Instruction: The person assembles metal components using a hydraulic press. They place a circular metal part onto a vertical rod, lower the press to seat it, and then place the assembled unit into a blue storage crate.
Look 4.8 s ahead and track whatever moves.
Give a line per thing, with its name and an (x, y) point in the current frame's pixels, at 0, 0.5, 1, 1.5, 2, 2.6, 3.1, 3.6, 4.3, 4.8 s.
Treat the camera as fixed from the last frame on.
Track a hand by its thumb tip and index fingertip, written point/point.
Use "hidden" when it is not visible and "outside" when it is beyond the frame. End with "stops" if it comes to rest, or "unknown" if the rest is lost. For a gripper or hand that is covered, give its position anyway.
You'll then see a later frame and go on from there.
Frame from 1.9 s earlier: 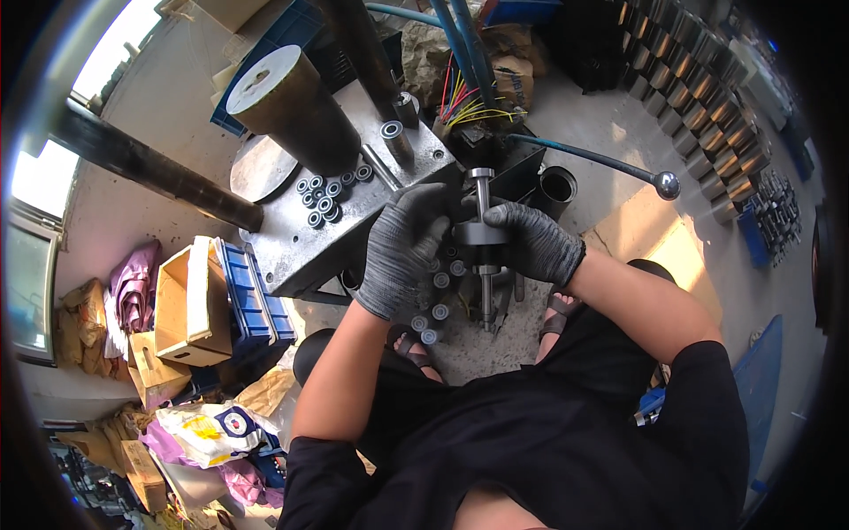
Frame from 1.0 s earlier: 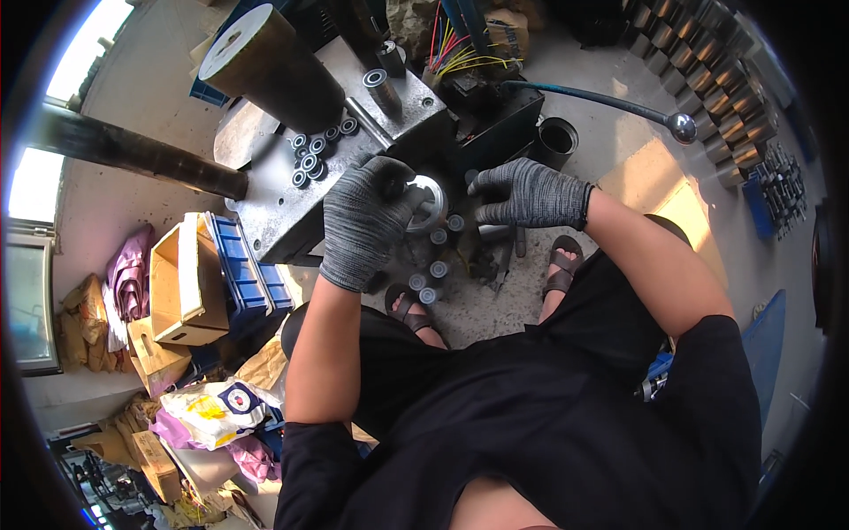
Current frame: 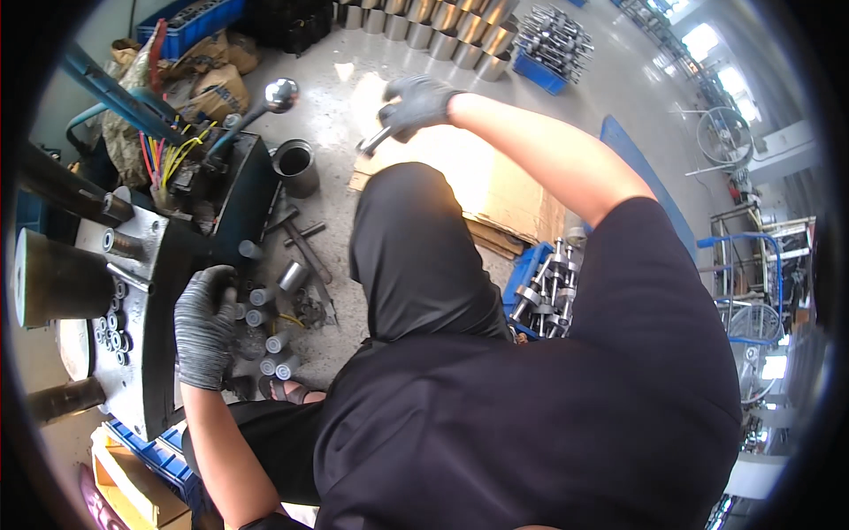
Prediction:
assembled steel shaft with disc and bearing: (395, 125) (593, 230) (608, 288) (595, 305) hidden hidden hidden hidden hidden hidden
left hand: (225, 293)/(228, 271) (237, 277)/(250, 240) (261, 279)/(265, 260) (277, 292)/(283, 272) (258, 294)/(258, 269) (115, 384)/(111, 376) (121, 349)/(121, 343) (194, 290)/(174, 279) (154, 278)/(124, 284) (184, 267)/(178, 264)
right hand: (389, 132)/(395, 121) (594, 226)/(602, 209) (614, 280)/(614, 278) (586, 324)/(583, 303) (571, 225)/(569, 207) (284, 267)/(266, 268) (221, 240)/(194, 255) (145, 270)/(106, 262) (103, 198)/(98, 212) (129, 180)/(125, 190)

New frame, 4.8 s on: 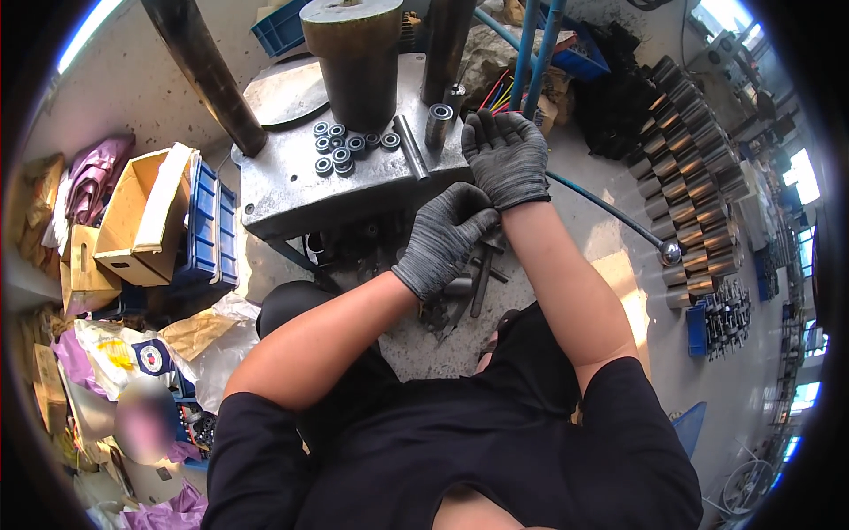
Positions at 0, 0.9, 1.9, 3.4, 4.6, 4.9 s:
stepped steel shaft: hidden hidden hidden hidden (271, 109) (474, 183)
small ball bearing: hidden hidden hidden (536, 265) (531, 189) (545, 182)
left hand: (495, 216)/(488, 206) (502, 242)/(496, 223) (485, 252)/(494, 232) (279, 366)/(259, 362) (232, 180)/(258, 145) (464, 239)/(474, 207)
right hand: (512, 116)/(497, 113) (547, 89)/(482, 95) (455, 126)/(453, 119) (539, 270)/(536, 259) (528, 196)/(524, 185) (551, 177)/(540, 166)

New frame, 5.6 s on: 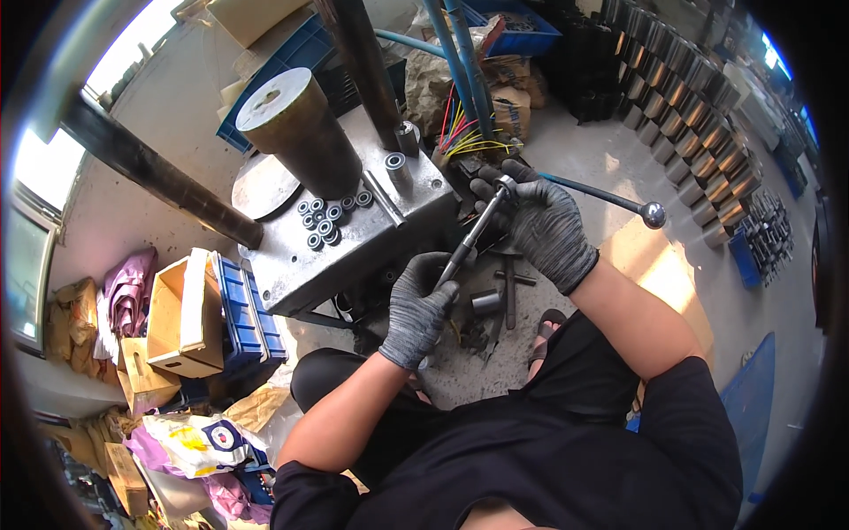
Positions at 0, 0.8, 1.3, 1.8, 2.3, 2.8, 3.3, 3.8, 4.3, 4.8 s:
stepped steel shaft: (474, 235) (602, 252) (598, 356) (584, 333) (581, 334) hidden hidden hidden hidden hidden
thick metal disc with holes: hidden hidden (582, 334) (582, 334) (573, 338) (566, 325) hidden hidden hidden hidden
left hand: (455, 287)/(452, 257) (443, 339)/(447, 315) (416, 354)/(421, 339) (420, 350)/(421, 335) (421, 353)/(422, 339) (429, 351)/(428, 335) (440, 350)/(438, 334) stops
right hand: (519, 189)/(502, 164) (589, 257)/(593, 253) (615, 346)/(604, 350) (575, 330)/(576, 332) (570, 341)/(580, 325) (556, 339)/(563, 322) (563, 335)/(564, 327) (562, 343)/(564, 334) (558, 346)/(559, 338) (566, 331)/(566, 327)

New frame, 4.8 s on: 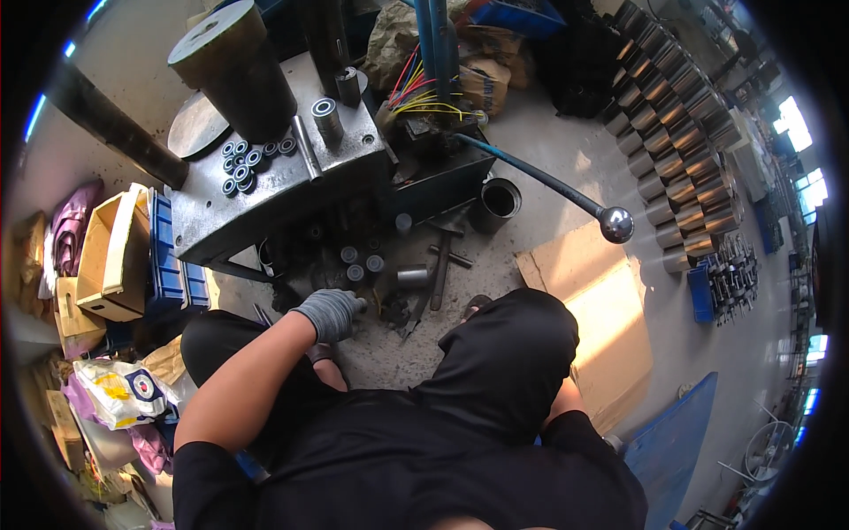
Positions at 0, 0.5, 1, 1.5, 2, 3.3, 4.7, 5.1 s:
stepped steel shaft: hidden hidden (569, 378) (517, 241) (355, 234) (240, 128) outside outside
thick metal disc with holes: hidden hidden (542, 368) (529, 241) (393, 289) (267, 147) (227, 19) (222, 18)
steel sleeve tube: (306, 147) (306, 147) (306, 147) (306, 147) (306, 147) (199, 104) outside outside
blue press lever with chrome ball knob: (541, 175) (541, 175) (541, 175) (541, 175) (541, 175) (541, 175) (508, 199) (504, 203)
small ball bearing: hidden hidden (574, 378) (497, 324) (341, 214) (233, 124) outside outside
left hand: (355, 329)/(358, 310) (350, 330)/(352, 311) (364, 322)/(371, 304) (418, 299)/(424, 266) (388, 259)/(389, 257) (271, 133)/(267, 115) outside outside
right hand: (498, 323)/(499, 318) (514, 324)/(511, 317) (553, 354)/(558, 347) (518, 248)/(514, 227) (435, 260)/(422, 228) (460, 267)/(443, 261) (524, 304)/(542, 290) (517, 302)/(538, 299)

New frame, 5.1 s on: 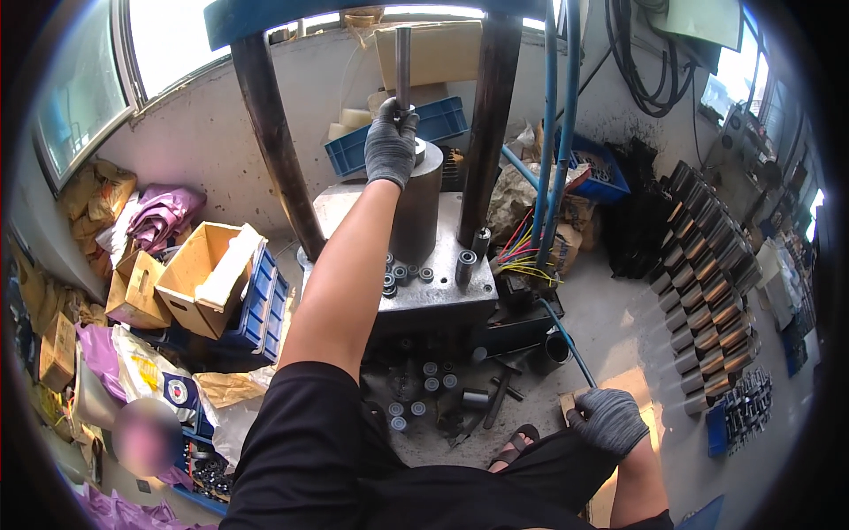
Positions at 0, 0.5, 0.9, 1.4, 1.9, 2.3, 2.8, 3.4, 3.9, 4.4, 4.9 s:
stepped steel shaft: (403, 117) (407, 116) (408, 117) (407, 118) (405, 118) (414, 123) (409, 135) stops
steel sleeve tube: (403, 65) (404, 65) (406, 65) (404, 70) (402, 71) (411, 74) (407, 79) stops
blue press lever with chrome ball knob: (573, 348) (575, 349) (574, 347) (576, 339) (584, 319) (602, 285) (576, 342) (578, 345) (577, 335) stops
left hand: (415, 116)/(404, 103) (417, 123)/(401, 101) (415, 125)/(402, 96) (414, 126)/(403, 99) (414, 126)/(407, 107) (425, 122)/(412, 107) (397, 110)/(407, 114) (397, 113)/(407, 112) (397, 119)/(409, 116) stops
right hand: (572, 413)/(585, 414) (574, 410)/(586, 411) (576, 408)/(591, 410) (586, 397)/(587, 386) (615, 328)/(615, 316) (624, 231)/(624, 217) (583, 409)/(587, 401) (583, 414)/(589, 408) (585, 392)/(591, 382) (592, 398)/(594, 390) (594, 389)/(598, 385)

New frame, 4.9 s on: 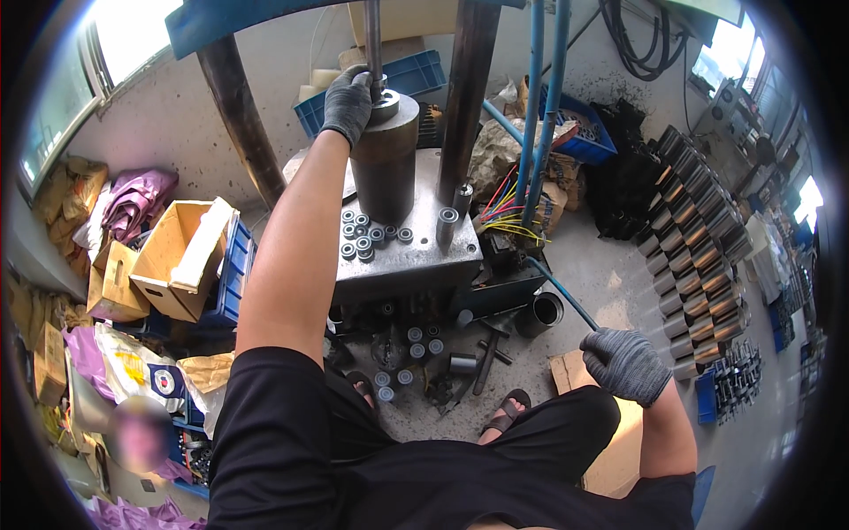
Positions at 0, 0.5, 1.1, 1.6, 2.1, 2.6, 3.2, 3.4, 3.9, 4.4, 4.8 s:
stepped steel shaft: (377, 94) (377, 94) (371, 95) (377, 98) (375, 97) (375, 97) (375, 97) (375, 97) (375, 97) (367, 85) (341, 80)
thick metal disc with holes: (382, 106) (383, 106) (378, 104) (382, 105) (375, 104) (375, 104) (375, 104) (375, 104) (375, 104) (374, 100) (341, 75)
steel sleeve tube: (373, 37) (373, 40) (368, 41) (373, 38) (372, 36) (372, 36) (372, 36) (372, 36) (372, 36) (358, 35) (261, 42)
blue press lever with chrome ball knob: (569, 298) (568, 291) (582, 217) (585, 218) (586, 249) (590, 296) stops
small ball bearing: (378, 78) (378, 79) (372, 80) (377, 82) (374, 81) (374, 81) (374, 81) (374, 81) (374, 81) (362, 75) (310, 61)
small ball bearing: (405, 233) (405, 233) (405, 233) (405, 233) hidden hidden hidden hidden (481, 303) (449, 253) hidden
left hand: (366, 74)/(380, 72) (365, 75)/(380, 73) (359, 72)/(373, 71) (358, 69)/(364, 66) (428, 243)/(425, 228) (418, 260)/(423, 248) (462, 309)/(463, 278) (464, 306)/(465, 275) (354, 88)/(347, 81) (379, 82)/(368, 79) (330, 52)/(316, 55)
right hand: (587, 356)/(591, 352) (596, 332)/(596, 320) (598, 131)/(600, 123) (600, 131)/(601, 125) (612, 197)/(612, 183) (520, 347)/(506, 333) (463, 326)/(468, 299) (465, 327)/(468, 304) (486, 322)/(495, 296) (446, 265)/(451, 246) (385, 125)/(387, 115)

